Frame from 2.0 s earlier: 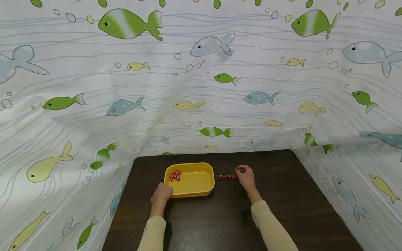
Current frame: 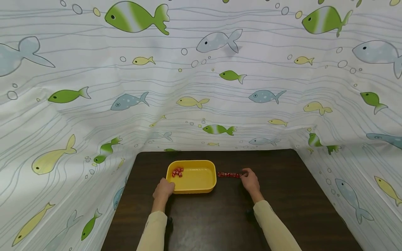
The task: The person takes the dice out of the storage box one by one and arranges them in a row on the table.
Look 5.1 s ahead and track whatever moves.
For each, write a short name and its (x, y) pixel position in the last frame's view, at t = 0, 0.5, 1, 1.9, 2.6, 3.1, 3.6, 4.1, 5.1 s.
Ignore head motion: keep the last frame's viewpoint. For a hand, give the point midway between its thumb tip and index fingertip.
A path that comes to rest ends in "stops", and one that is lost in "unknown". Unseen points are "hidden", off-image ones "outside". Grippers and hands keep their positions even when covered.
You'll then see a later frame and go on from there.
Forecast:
red die: hidden hidden hidden hidden hidden (181, 173) (181, 174) (182, 172) (200, 169)
right hand: (240, 174) (231, 164) (206, 163) (181, 173) (178, 176) (178, 178) (177, 180) (178, 178) (196, 171)

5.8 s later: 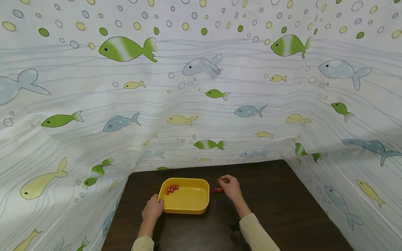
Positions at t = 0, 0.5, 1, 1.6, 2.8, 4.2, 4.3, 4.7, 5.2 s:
red die: (219, 180) (229, 177) (239, 183) (238, 187) stops
right hand: (217, 182) (227, 178) (238, 185) (237, 189) (236, 187) (178, 188) (175, 190) (169, 191) (169, 192)

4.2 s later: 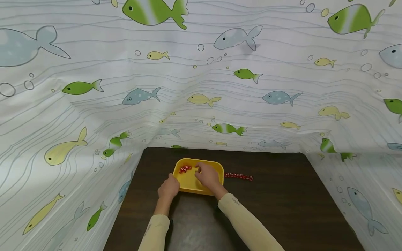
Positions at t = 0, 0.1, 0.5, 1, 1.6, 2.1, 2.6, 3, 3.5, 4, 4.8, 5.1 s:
red die: hidden hidden (186, 171) (186, 170) (187, 171) (188, 172) (193, 172) (200, 170) (207, 168) (220, 167) (242, 167) (255, 169)
right hand: (192, 172) (189, 173) (183, 173) (183, 174) (183, 176) (183, 177) (187, 175) (194, 173) (201, 170) (214, 169) (238, 168) (252, 170)

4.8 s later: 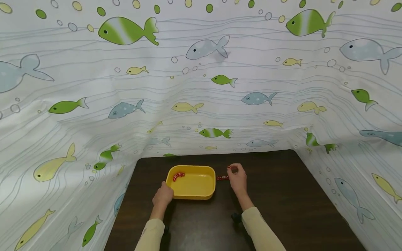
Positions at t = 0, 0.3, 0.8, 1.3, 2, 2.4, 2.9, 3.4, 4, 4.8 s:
red die: (229, 167) (242, 168) (250, 175) (248, 178) (246, 178) stops
right hand: (226, 169) (240, 170) (249, 177) (245, 179) (243, 179) (243, 180) (236, 173) (207, 172) (184, 174) (178, 175)

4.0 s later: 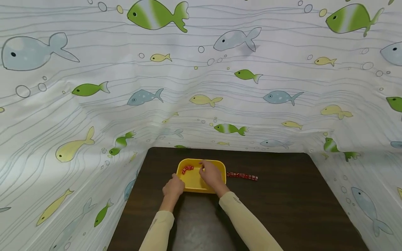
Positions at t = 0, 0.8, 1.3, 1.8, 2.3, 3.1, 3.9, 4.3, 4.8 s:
red die: (192, 168) (193, 168) (193, 168) (194, 169) (196, 169) (213, 166) (251, 165) (261, 171) (261, 178)
right hand: (196, 168) (190, 168) (188, 171) (190, 174) (190, 173) (209, 167) (250, 166) (259, 172) (260, 180)

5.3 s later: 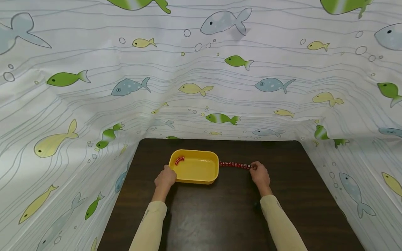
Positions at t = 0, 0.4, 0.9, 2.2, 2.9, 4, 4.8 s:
red die: (183, 158) (183, 158) (183, 158) (183, 158) (182, 160) (187, 166) (197, 161)
right hand: (249, 168) (250, 168) (251, 161) (183, 161) (180, 164) (183, 168) (193, 164)

